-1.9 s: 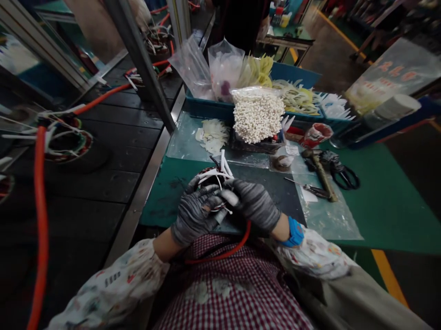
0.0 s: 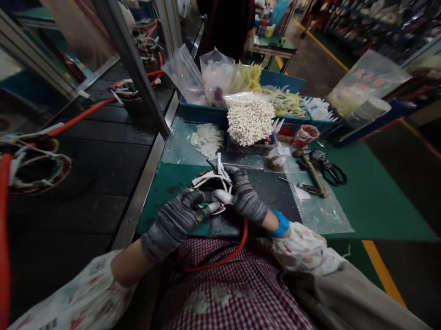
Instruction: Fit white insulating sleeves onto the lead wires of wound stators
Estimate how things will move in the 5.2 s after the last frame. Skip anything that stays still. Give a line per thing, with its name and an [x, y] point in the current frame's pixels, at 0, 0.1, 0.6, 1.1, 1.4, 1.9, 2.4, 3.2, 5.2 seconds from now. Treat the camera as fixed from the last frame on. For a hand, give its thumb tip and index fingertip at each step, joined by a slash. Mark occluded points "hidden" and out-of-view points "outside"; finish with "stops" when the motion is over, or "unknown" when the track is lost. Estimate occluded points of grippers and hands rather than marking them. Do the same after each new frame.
small white glue bottle: [277, 160] [277, 160] [277, 160] [277, 160] [277, 160] [277, 160] [277, 160] [277, 160] [256, 196]
thin white cable tie: hidden hidden hidden hidden [235, 148] [234, 207] [232, 220] [222, 207] [209, 207]
thin white cable tie: hidden hidden [238, 181] [238, 173] [235, 170] [237, 170] [237, 170] [237, 169] [233, 171]
left hand: [205, 205]/[216, 199] [200, 203]/[215, 205] [202, 209]/[214, 205] [218, 206]/[216, 203] [219, 207]/[218, 205] [220, 209]/[218, 206] [220, 209]/[218, 206] [222, 209]/[220, 203] [208, 175]/[205, 172]
right hand: [220, 187]/[223, 168] [216, 187]/[217, 169] [219, 168]/[216, 160] [229, 128]/[227, 121] [256, 129]/[261, 132] [269, 194]/[269, 194] [262, 237]/[251, 239] [220, 197]/[217, 195] [254, 200]/[257, 196]

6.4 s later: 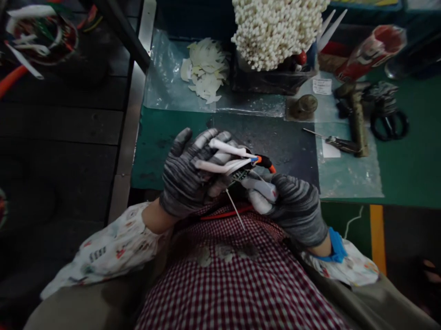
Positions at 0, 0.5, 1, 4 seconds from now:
wound stator with orange cable: [227, 170] [243, 157] [242, 154] outside
small white glue bottle: [260, 188] [283, 166] [288, 169] [308, 103]
thin white cable tie: [236, 210] [257, 197] [259, 194] hidden
left hand: [230, 175]/[241, 146] [273, 135]/[265, 132] [275, 122]/[257, 126] unknown
right hand: [250, 187]/[246, 183] [267, 164]/[268, 163] [273, 170]/[269, 164] [83, 208]/[57, 191]

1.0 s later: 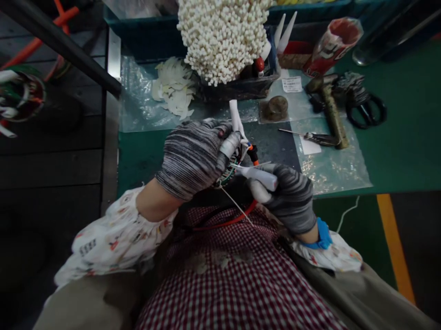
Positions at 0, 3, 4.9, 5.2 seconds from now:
wound stator with orange cable: [227, 160] outside stops
wound stator with orange cable: [26, 99] [26, 99] [172, 168] [162, 173]
small white glue bottle: [260, 177] [276, 105] stops
right hand: [249, 178]/[246, 173] [73, 240]/[46, 228] [188, 190]/[186, 146] unknown

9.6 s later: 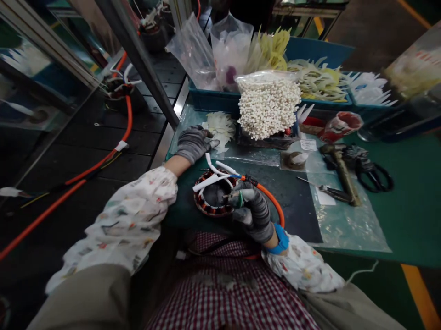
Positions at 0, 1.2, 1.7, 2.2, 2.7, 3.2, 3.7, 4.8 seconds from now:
wound stator with orange cable: [216, 193] [220, 193] [218, 194] [215, 194] [224, 203] [219, 211] [231, 215] [247, 209]
curved green circuit board: [241, 197] [260, 189] [257, 190] [209, 201] hidden hidden hidden [239, 227]
left hand: [215, 144]/[210, 141] [220, 200]/[224, 184] [219, 212]/[224, 205] [182, 197]/[187, 183] [222, 232]/[228, 178] [211, 231]/[212, 185] unknown
right hand: [231, 212]/[232, 202] [278, 183]/[251, 183] [267, 189]/[254, 190] [205, 206]/[208, 197] [222, 218]/[215, 216] [214, 230]/[206, 227] [236, 218]/[241, 187] [255, 227]/[248, 214]

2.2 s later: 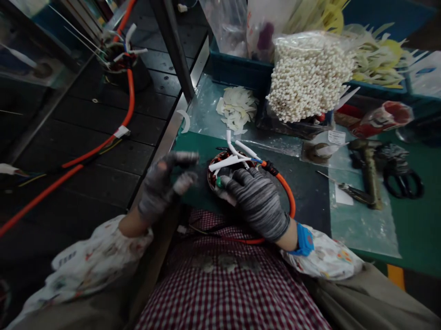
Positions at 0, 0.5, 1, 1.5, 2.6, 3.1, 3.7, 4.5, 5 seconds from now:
wound stator with orange cable: [227, 176] [238, 187] [232, 194] [246, 199] [261, 196] [253, 189] [227, 166] stops
thin white cable tie: hidden hidden hidden hidden hidden hidden hidden [305, 163] [245, 203]
curved green circuit board: [220, 182] hidden hidden hidden [250, 213] [251, 208] [238, 175] [236, 178] [237, 179]
left hand: [196, 174]/[200, 161] [234, 215]/[248, 161] [222, 212]/[230, 166] unknown
right hand: [216, 187]/[219, 179] [234, 201]/[226, 199] [224, 211]/[215, 207] [249, 204]/[262, 172] [266, 215]/[260, 201] [254, 204]/[250, 182] [247, 158]/[239, 147] [377, 137]/[386, 146] [252, 224]/[241, 218]

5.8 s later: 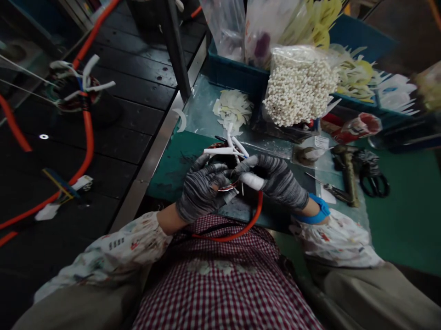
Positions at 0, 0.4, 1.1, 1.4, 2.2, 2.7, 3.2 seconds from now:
thin white cable tie: [242, 186] [239, 191] [242, 164] [246, 164] [254, 163] [250, 147] [251, 147]
thin white cable tie: hidden hidden hidden hidden hidden [250, 183] [241, 204]
curved green circuit board: hidden hidden hidden [233, 181] [234, 179] [236, 171] [237, 170]
left hand: [234, 187]/[235, 182] [233, 187]/[232, 183] [230, 188]/[232, 184] [208, 179]/[225, 181] [221, 184]/[216, 181] [225, 182]/[221, 181] [227, 189]/[220, 181]
right hand: [238, 175]/[236, 173] [236, 189]/[232, 186] [242, 149]/[238, 144] [229, 163]/[228, 147] [259, 100]/[262, 89] [294, 168]/[296, 170] [277, 234]/[248, 226]

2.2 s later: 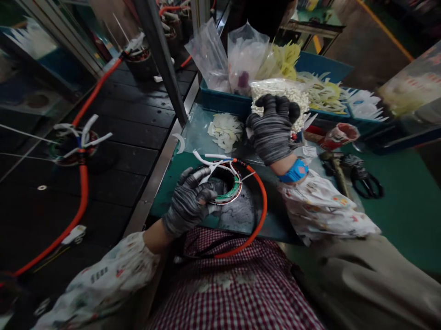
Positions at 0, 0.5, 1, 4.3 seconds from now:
wound stator with orange cable: [223, 183] [221, 182] [222, 182] [225, 202]
small white glue bottle: [299, 162] [299, 162] [299, 162] [240, 228]
thin white cable tie: [247, 175] [242, 161] [243, 161] [261, 216]
thin white cable tie: hidden [243, 194] [238, 215] [239, 239]
curved green circuit board: [231, 192] [232, 184] [233, 183] [238, 205]
left hand: [220, 198]/[215, 195] [223, 196]/[219, 195] [225, 202]/[218, 195] [214, 216]/[220, 191]
right hand: [246, 121]/[246, 112] [277, 178]/[281, 179] [273, 241]/[247, 236] [239, 234]/[233, 214]

